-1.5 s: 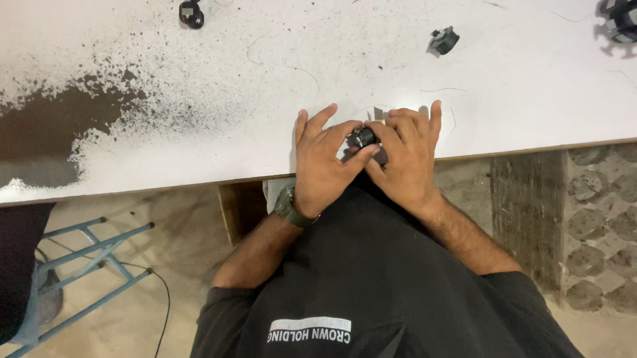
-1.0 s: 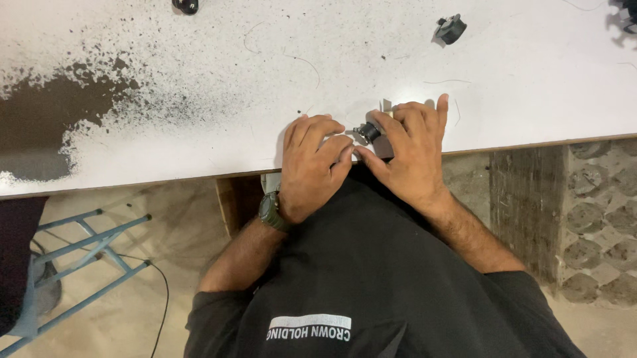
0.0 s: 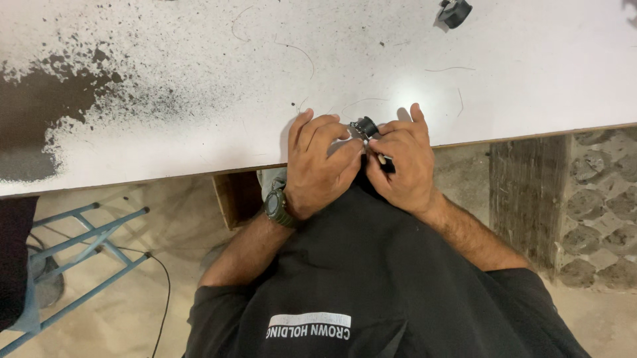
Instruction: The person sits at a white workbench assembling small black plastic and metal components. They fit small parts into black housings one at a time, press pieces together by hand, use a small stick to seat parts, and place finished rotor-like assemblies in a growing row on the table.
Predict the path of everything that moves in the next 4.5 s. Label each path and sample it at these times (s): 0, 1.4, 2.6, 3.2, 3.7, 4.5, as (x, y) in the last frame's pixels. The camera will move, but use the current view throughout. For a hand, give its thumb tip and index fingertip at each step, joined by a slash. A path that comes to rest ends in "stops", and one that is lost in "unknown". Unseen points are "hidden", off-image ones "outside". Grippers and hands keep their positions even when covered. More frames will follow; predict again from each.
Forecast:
utility knife with taped blade: (382, 159) (399, 112) (383, 112) (383, 162) (414, 122) (388, 100)
black coil with metal terminals: (364, 127) (363, 123) (360, 128) (363, 131) (390, 94) (468, 4)
left hand: (356, 149)/(356, 143) (345, 135)/(341, 118) (339, 136)/(335, 135) (351, 143)/(346, 139) (340, 129)/(338, 126) (331, 108)/(335, 90)
right hand: (370, 152)/(373, 145) (381, 142)/(383, 123) (370, 141)/(372, 125) (372, 152)/(375, 148) (406, 112)/(407, 106) (379, 128)/(377, 109)

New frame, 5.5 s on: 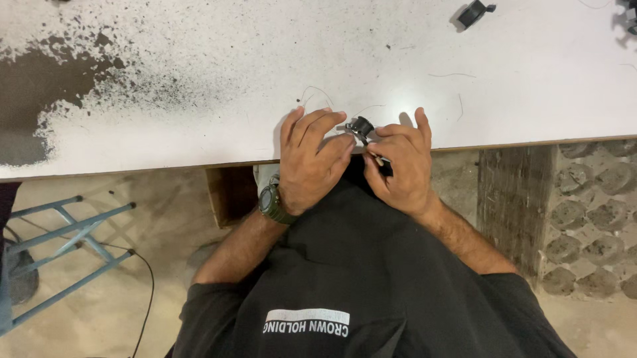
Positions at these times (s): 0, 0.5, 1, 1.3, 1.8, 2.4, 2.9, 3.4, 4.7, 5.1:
utility knife with taped blade: (379, 160) (376, 161) (377, 163) (377, 166) (395, 120) (374, 120) (370, 125) (385, 154) (399, 107) (354, 109)
black coil with metal terminals: (359, 127) (359, 130) (357, 129) (359, 130) (359, 126) (356, 138) (355, 141) (365, 139) (452, 18) (452, 18)
left hand: (349, 146)/(349, 139) (349, 145)/(349, 144) (347, 143)/(345, 139) (348, 142)/(346, 138) (344, 141)/(346, 110) (340, 142)/(342, 137) (345, 142)/(344, 137) (350, 149)/(344, 145) unknown
right hand: (370, 153)/(375, 148) (364, 150)/(367, 147) (365, 154)/(368, 151) (367, 150)/(367, 152) (380, 144)/(378, 129) (358, 151)/(365, 132) (355, 154)/(363, 135) (377, 159)/(379, 152) (398, 120)/(394, 114) (341, 145)/(347, 119)

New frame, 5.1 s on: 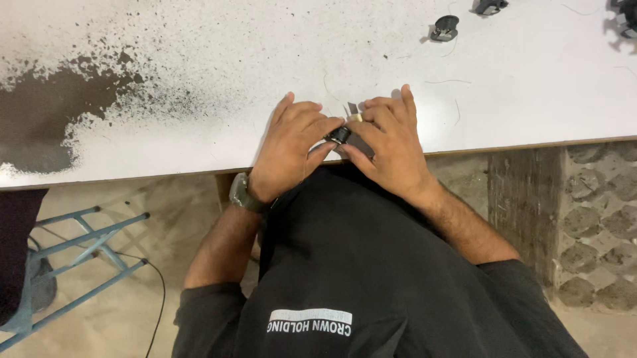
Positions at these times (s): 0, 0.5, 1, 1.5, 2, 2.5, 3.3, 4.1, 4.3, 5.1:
utility knife with taped blade: (356, 116) (378, 122) (375, 163) (374, 164) (375, 172) (372, 161) (368, 116) (363, 120) (359, 123) (375, 134)
black coil with metal terminals: (338, 134) (348, 131) (350, 131) (351, 132) (351, 131) (352, 131) (349, 135) stops
left hand: (333, 147)/(340, 121) (340, 150)/(340, 135) (340, 147)/(339, 142) (347, 147)/(345, 143) (344, 145)/(343, 141) (344, 145)/(344, 143) (330, 136)/(328, 129) (328, 147)/(328, 143) (336, 146)/(336, 140) (337, 144)/(333, 141)
right hand: (345, 152)/(350, 126) (360, 150)/(365, 131) (362, 153)/(364, 148) (360, 153)/(362, 150) (364, 159)/(365, 159) (366, 148)/(363, 150) (352, 146)/(358, 126) (344, 151)/(356, 131) (345, 154)/(352, 132) (369, 148)/(366, 141)

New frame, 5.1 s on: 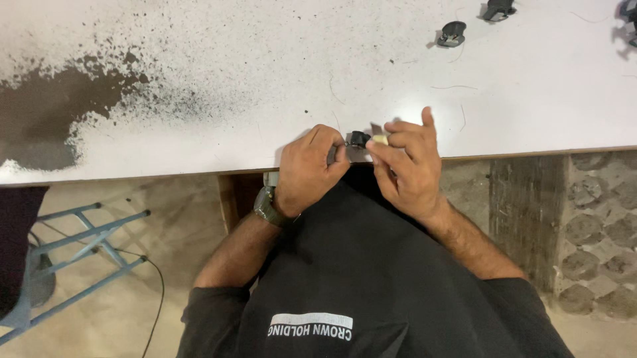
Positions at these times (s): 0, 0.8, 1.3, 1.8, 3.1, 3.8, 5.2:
utility knife with taped blade: (379, 138) (381, 173) (367, 132) (368, 162) (370, 115) (391, 134) (378, 178)
black coil with metal terminals: (356, 140) (361, 143) (484, 1) stops
black coil with metal terminals: hidden hidden hidden (259, 0) (352, 131) (360, 139) (361, 139)
left hand: (340, 147)/(336, 144) (352, 152)/(347, 149) (267, 24)/outside (282, 3)/outside (354, 133)/(344, 120) (348, 153)/(345, 143) (350, 151)/(349, 147)
right hand: (373, 152)/(370, 144) (371, 160)/(370, 161) (367, 133)/(367, 126) (360, 165)/(363, 157) (353, 147)/(361, 119) (374, 148)/(379, 139) (368, 165)/(370, 165)

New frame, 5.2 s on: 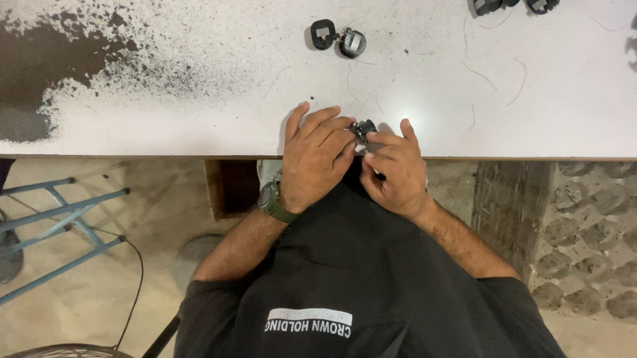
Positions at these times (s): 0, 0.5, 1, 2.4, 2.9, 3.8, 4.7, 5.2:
utility knife with taped blade: (377, 172) (379, 166) (379, 118) (378, 121) (378, 163) (385, 154) (419, 115) (358, 101)
black coil with metal terminals: (363, 130) (365, 131) (377, 134) (372, 139) (363, 137) (382, 135) (525, 31) (525, 31)
black coil with metal terminals: (351, 43) (351, 43) (351, 43) (351, 43) (351, 43) (351, 43) (355, 64) (346, 133)
left hand: (351, 142)/(350, 138) (344, 140)/(342, 131) (354, 125)/(353, 121) (341, 144)/(336, 138) (351, 144)/(347, 138) (356, 136)/(354, 129) (360, 71)/(351, 48) (323, 133)/(347, 119)
right hand: (367, 158)/(370, 159) (371, 150)/(371, 151) (359, 146)/(368, 125) (363, 146)/(370, 130) (368, 156)/(372, 153) (376, 144)/(380, 141) (421, 121)/(424, 114) (350, 142)/(350, 110)

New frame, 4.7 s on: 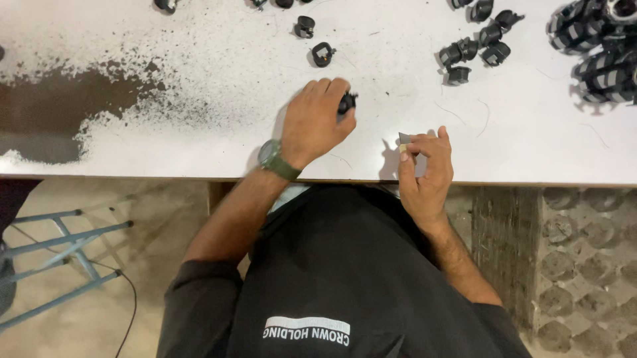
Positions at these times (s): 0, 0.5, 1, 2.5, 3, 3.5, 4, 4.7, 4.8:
utility knife with taped blade: (404, 147) (351, 136) (365, 144) (374, 152) (363, 186) (358, 184) stops
black coil with metal terminals: (345, 102) (338, 159) (346, 157) (345, 156) (345, 156) (343, 154) stops
left hand: (352, 111)/(344, 92) (319, 162)/(341, 149) (339, 171)/(341, 159) (333, 170)/(334, 161) (334, 168)/(335, 162) (332, 169)/(332, 164) (331, 167)/(331, 162) (333, 166)/(333, 164) (333, 165)/(334, 159)
right hand: (407, 152)/(409, 146) (344, 171)/(344, 143) (349, 173)/(360, 156) (357, 176)/(367, 165) (354, 180)/(358, 175) (351, 177)/(353, 172) (346, 179)/(349, 172) (353, 174)/(351, 176) (353, 173)/(350, 175)

